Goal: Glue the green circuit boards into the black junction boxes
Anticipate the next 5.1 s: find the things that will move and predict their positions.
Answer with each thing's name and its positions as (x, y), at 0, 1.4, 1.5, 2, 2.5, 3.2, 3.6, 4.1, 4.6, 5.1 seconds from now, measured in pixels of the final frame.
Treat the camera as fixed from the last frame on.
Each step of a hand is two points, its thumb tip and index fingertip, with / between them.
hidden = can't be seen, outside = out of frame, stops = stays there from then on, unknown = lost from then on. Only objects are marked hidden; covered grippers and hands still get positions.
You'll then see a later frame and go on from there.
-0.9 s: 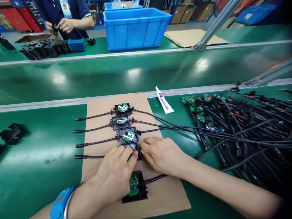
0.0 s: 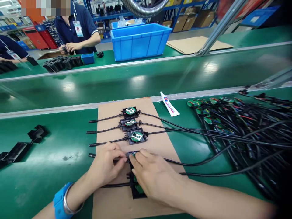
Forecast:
black junction box with circuit board and cables: (134, 159) (140, 160) stops
black junction box with circuit board and cables: (136, 136) (135, 136) (135, 136) (134, 136) (134, 135) (136, 136) (135, 136) (135, 135) (136, 136) (134, 143)
left hand: (123, 157)/(125, 159) (126, 137)/(128, 139) (125, 137)/(128, 138) (122, 136)/(125, 141) (121, 140)/(128, 134) (130, 142)/(135, 143) (129, 143)/(137, 143) (130, 145)/(139, 139) (129, 147)/(142, 139) (114, 125)/(116, 126)
right hand: (139, 171)/(134, 164) (150, 143)/(144, 140) (147, 143)/(141, 140) (144, 143)/(141, 143) (144, 144)/(141, 143) (150, 141)/(150, 143) (147, 133)/(148, 139) (146, 136)/(147, 141) (147, 134)/(145, 137) (146, 122)/(144, 123)

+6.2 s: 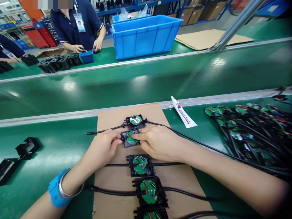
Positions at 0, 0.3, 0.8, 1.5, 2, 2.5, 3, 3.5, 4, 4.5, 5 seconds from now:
black junction box with circuit board and cables: (131, 138) (132, 141) (133, 144) (135, 143) (136, 144) (136, 143) (136, 143) (134, 145) stops
black junction box with circuit board and cables: (136, 121) (136, 121) (136, 121) (136, 121) (136, 121) (136, 121) (136, 121) (136, 123) (136, 122) (134, 122) (134, 130)
left hand: (118, 140)/(119, 140) (120, 142)/(122, 144) (119, 145)/(121, 151) (127, 151)/(137, 152) (127, 153)/(141, 146) (126, 155)/(142, 147) (128, 155)/(142, 145) (120, 124)/(122, 123) (127, 119)/(126, 123) (124, 123)/(126, 122) (121, 130)/(123, 133)
right hand: (142, 141)/(135, 139) (142, 146)/(137, 147) (144, 151)/(139, 151) (151, 150)/(151, 153) (152, 146)/(148, 148) (150, 142)/(144, 144) (149, 143)/(145, 148) (157, 122)/(153, 122) (149, 120)/(148, 123) (142, 126)/(140, 127) (143, 135)/(139, 134)

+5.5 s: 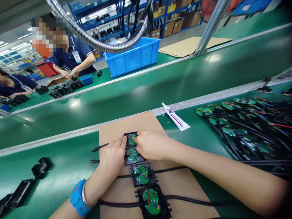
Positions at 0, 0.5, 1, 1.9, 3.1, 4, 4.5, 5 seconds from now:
black junction box with circuit board and cables: (132, 139) (132, 140) (133, 140) (133, 140) (128, 145) hidden hidden hidden
bunch of wired junction boxes: hidden hidden hidden hidden (141, 182) (134, 163) (115, 113) hidden
left hand: (118, 147)/(125, 137) (122, 144)/(127, 137) (129, 144)/(135, 145) (129, 146)/(138, 139) (122, 174)/(123, 162) (114, 171)/(112, 156) (95, 119)/(94, 118) (77, 131)/(74, 126)
right hand: (139, 145)/(139, 145) (147, 147)/(137, 141) (144, 138)/(145, 141) (143, 138)/(141, 137) (141, 170)/(136, 156) (201, 197)/(179, 158) unknown

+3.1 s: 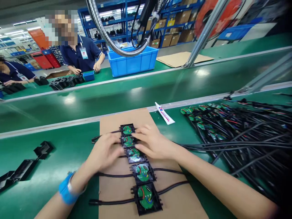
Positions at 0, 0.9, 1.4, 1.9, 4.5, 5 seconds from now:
bunch of wired junction boxes: (136, 156) (130, 146) (116, 106) hidden hidden hidden
empty black junction box: (43, 150) (43, 150) (43, 150) (43, 150) (132, 142) (126, 143)
empty black junction box: (25, 170) (25, 170) (25, 170) (25, 170) (138, 156) (132, 144)
empty black junction box: (5, 181) (5, 181) (5, 181) (5, 181) (147, 171) hidden
left hand: (121, 150)/(122, 143) (113, 152)/(112, 141) (99, 109)/(97, 109) (82, 118)/(79, 114) unknown
right hand: (137, 147)/(133, 139) (177, 167)/(165, 141) unknown

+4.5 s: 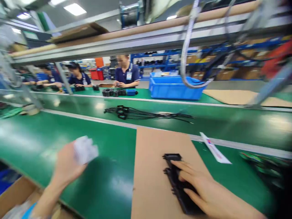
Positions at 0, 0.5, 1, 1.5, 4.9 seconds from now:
white plastic-wrapped pack of boxes: hidden (103, 155) (120, 150) (118, 165) hidden
white plastic-wrapped pack of boxes: hidden (94, 147) (90, 143) (80, 147) hidden
right hand: (185, 186)/(178, 184) (112, 153)/(110, 156) (114, 112)/(113, 113) (86, 147)/(88, 145) outside/(105, 211)

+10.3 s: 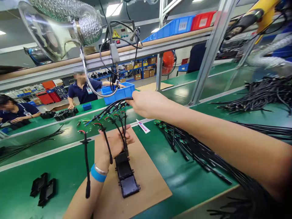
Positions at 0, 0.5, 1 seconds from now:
bunch of green circuit boards with black cables: (106, 119) (100, 134) (124, 162)
left hand: (100, 129)/(129, 127) (103, 156)/(103, 147) (110, 193)/(112, 171)

